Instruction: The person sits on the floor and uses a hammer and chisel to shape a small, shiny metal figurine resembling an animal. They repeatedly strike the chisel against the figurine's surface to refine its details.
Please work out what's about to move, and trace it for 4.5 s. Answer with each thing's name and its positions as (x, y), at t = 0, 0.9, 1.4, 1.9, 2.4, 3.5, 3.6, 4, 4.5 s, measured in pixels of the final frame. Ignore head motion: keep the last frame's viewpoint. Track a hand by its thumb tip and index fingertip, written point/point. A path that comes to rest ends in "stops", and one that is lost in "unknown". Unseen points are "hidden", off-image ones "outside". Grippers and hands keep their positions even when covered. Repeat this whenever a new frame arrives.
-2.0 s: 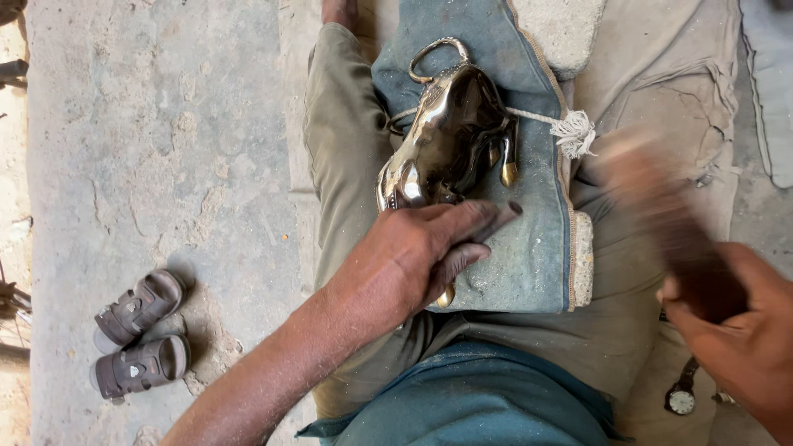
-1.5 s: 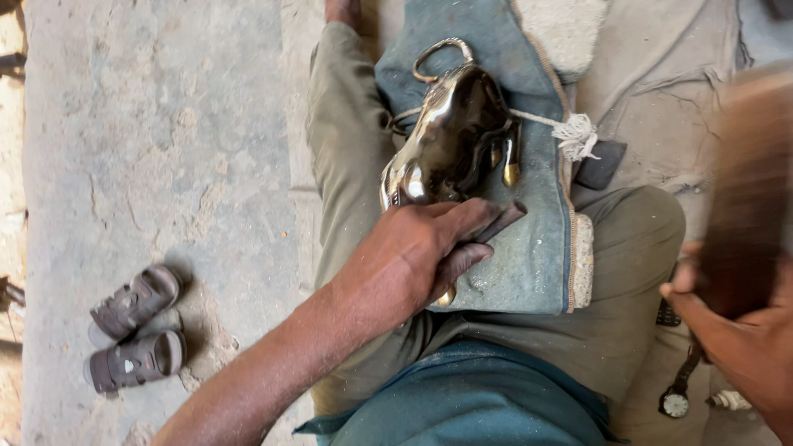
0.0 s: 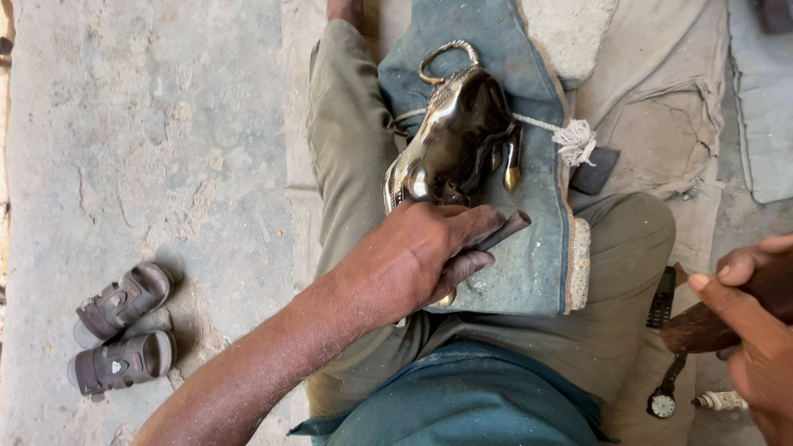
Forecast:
small dark steel chisel: (501, 233) (329, 179) (455, 196) (488, 195) (489, 204) (342, 145) (327, 164) (397, 203) (520, 244)
flat dark wooden mallet stick: (750, 304) (625, 285) (630, 282) (682, 264) (594, 256) (645, 259) (618, 262) (630, 259) (658, 328)
left hand: (490, 260)/(498, 221) (346, 189)/(329, 173) (450, 230)/(448, 212) (477, 226)/(485, 184) (476, 229)/(489, 183) (355, 162)/(343, 125) (348, 173)/(336, 149) (435, 236)/(427, 217) (517, 261)/(553, 221)
right hand: (690, 295)/(705, 267) (594, 322)/(605, 294) (595, 318)/(606, 294) (601, 333)/(620, 318) (610, 319)/(633, 299) (593, 285)/(609, 276) (587, 280)/(599, 273) (597, 280)/(607, 272) (582, 373)/(601, 351)

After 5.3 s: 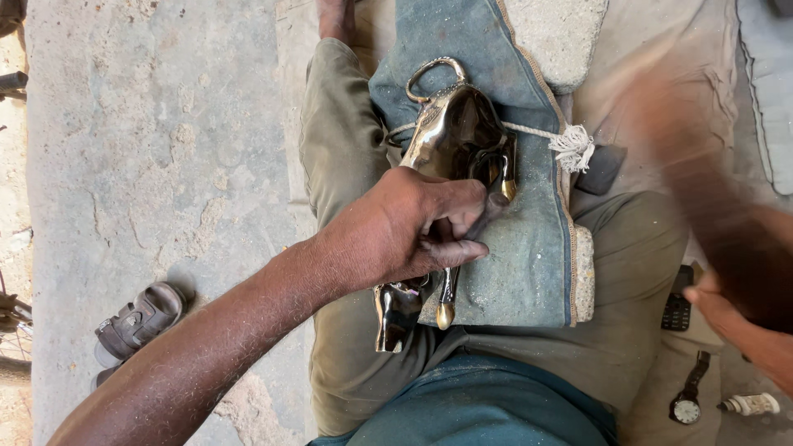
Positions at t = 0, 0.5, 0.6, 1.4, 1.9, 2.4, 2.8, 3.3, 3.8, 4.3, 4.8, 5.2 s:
small dark steel chisel: (481, 219) (482, 216) (481, 217) (492, 222) (494, 225) (503, 247) (497, 240) (496, 238) (499, 240) (501, 248) (479, 177) (519, 250)
flat dark wooden mallet stick: (712, 204) (687, 191) (782, 251) (766, 286) (748, 214) (692, 264) (773, 280) (703, 239) (780, 231) (679, 252) (695, 274) (687, 298)
left hand: (484, 253)/(458, 227) (486, 249)/(464, 224) (482, 248)/(463, 221) (486, 259)/(468, 231) (489, 264)/(493, 227) (493, 278)/(512, 239) (491, 275)/(497, 239) (488, 278)/(480, 245) (489, 282)/(461, 251) (490, 285)/(467, 259) (485, 219)/(466, 206) (489, 276)/(531, 237)
right hand: (682, 302)/(685, 276) (695, 278)/(706, 263) (694, 289)/(707, 274) (682, 304)/(709, 301) (677, 315)/(693, 300) (664, 329)/(683, 309) (673, 333)/(689, 314) (672, 329)/(688, 307) (688, 313)/(705, 297) (693, 327)/(725, 322) (647, 336)/(668, 314) (594, 359)/(613, 346)

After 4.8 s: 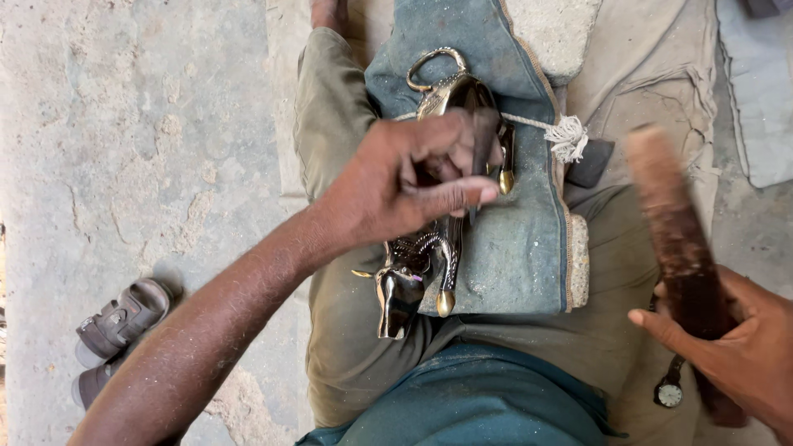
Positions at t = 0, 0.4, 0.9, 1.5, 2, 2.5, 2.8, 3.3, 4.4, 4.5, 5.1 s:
shiny brass bull figurine: (440, 161) (440, 161) (440, 161) (440, 161) (440, 161) (440, 161) (440, 161) (440, 161) (440, 161) (440, 161) (434, 179)
small dark steel chisel: (481, 161) (517, 236) (517, 255) (516, 251) (517, 242) (511, 238) (508, 237) (511, 233) (323, 209) (338, 250) hidden
flat dark wooden mallet stick: (682, 260) (677, 282) (672, 319) (676, 319) (703, 322) (627, 301) (715, 318) (729, 341) (565, 351) stops
left hand: (486, 203)/(468, 190) (488, 262)/(528, 223) (497, 276)/(562, 251) (495, 271)/(562, 240) (492, 264)/(559, 228) (493, 261)/(560, 222) (489, 262)/(555, 224) (485, 257)/(548, 214) (342, 226)/(345, 227) (365, 262)/(374, 246) (426, 313)/(401, 261)
right hand: (636, 321)/(656, 299) (587, 344)/(604, 332) (580, 350)/(604, 343) (599, 351)/(623, 342) (604, 349)/(622, 340) (612, 343)/(635, 330) (630, 334)/(656, 329) (647, 328)/(674, 326) (616, 325)/(629, 313) (572, 282)/(574, 271) (521, 200)/(513, 161)

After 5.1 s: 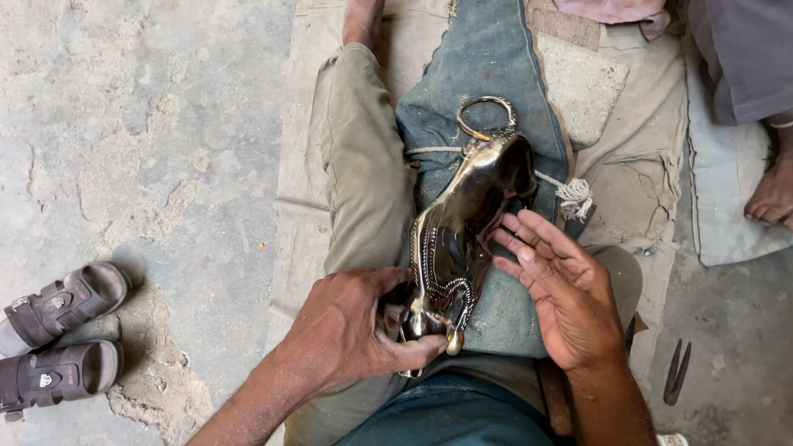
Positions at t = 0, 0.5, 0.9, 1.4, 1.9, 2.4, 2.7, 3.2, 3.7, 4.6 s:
shiny brass bull figurine: (465, 223) (478, 242) (506, 262) (457, 230) (466, 223) (431, 209) (435, 216) (455, 212) stops
small dark steel chisel: hidden hidden hidden hidden hidden hidden hidden (315, 236) (413, 156) (456, 155)
flat dark wooden mallet stick: (555, 396) (555, 396) (555, 396) (555, 396) (555, 396) (555, 396) (555, 396) (555, 396) (600, 316) (596, 156)
left hand: (435, 348)/(409, 292) (444, 364)/(413, 301) (473, 389)/(454, 353) (430, 341)/(401, 306) (412, 332)/(386, 296) (384, 311)/(367, 282) (395, 315)/(374, 280) (324, 258)/(320, 224) (429, 190)/(417, 177) (463, 182)/(465, 135)
right hand: (530, 253)/(523, 215) (516, 257)/(519, 221) (548, 269)/(527, 242) (505, 247)/(490, 216) (486, 258)/(488, 215) (466, 280)/(465, 242) (467, 277)/(470, 238) (606, 300)/(621, 270) (594, 344)/(619, 289) (621, 221)/(632, 187)

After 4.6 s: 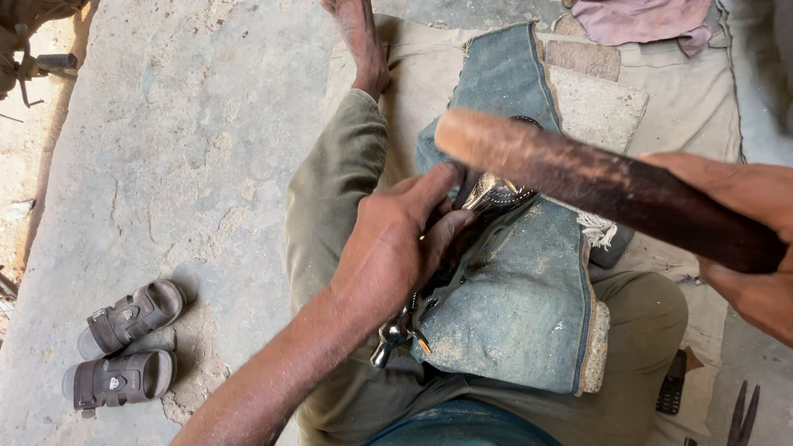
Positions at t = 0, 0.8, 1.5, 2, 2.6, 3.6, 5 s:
small dark steel chisel: (461, 191) (469, 192) (476, 206) (467, 202) (465, 208) (452, 231) (486, 185)
flat dark wooden mallet stick: (607, 188) (620, 157) (674, 150) (721, 140) (654, 175) (588, 242) (711, 248)
left hand: (470, 216)/(469, 173) (468, 221)/(468, 179) (468, 233)/(469, 202) (461, 234)/(461, 197) (461, 240)/(463, 205) (453, 252)/(458, 218) (480, 224)/(499, 167)
right hand: (656, 250)/(668, 214) (702, 256)/(681, 210) (673, 246)/(687, 203) (684, 249)/(679, 226) (684, 275)/(689, 226) (678, 286)/(679, 235) (645, 285)/(661, 273)

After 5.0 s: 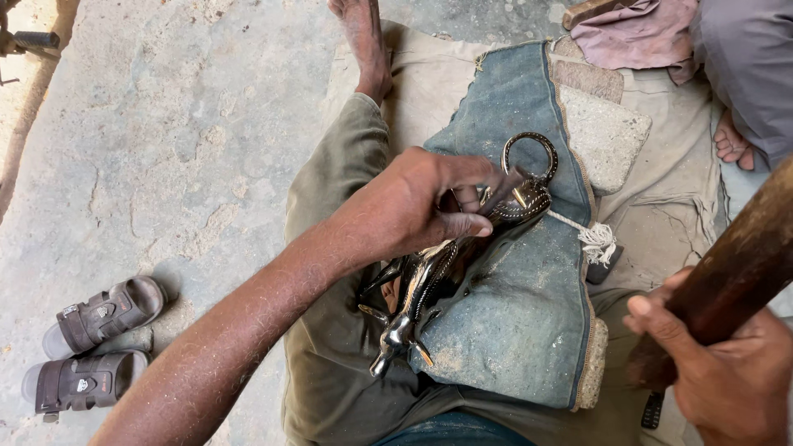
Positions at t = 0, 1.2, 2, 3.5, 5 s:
small dark steel chisel: (498, 198) (404, 288) (474, 335) (555, 261) (560, 262)
flat dark wooden mallet stick: (731, 275) (673, 247) (613, 218) (718, 329) (731, 334)
left hand: (490, 237)/(511, 181) (419, 318)/(409, 310) (463, 369)/(456, 353) (537, 287)/(562, 246) (536, 289)/(572, 240)
right hand: (644, 305)/(660, 294) (574, 312)/(595, 293) (548, 306)/(569, 283) (597, 375)/(623, 347) (646, 360)/(681, 326)

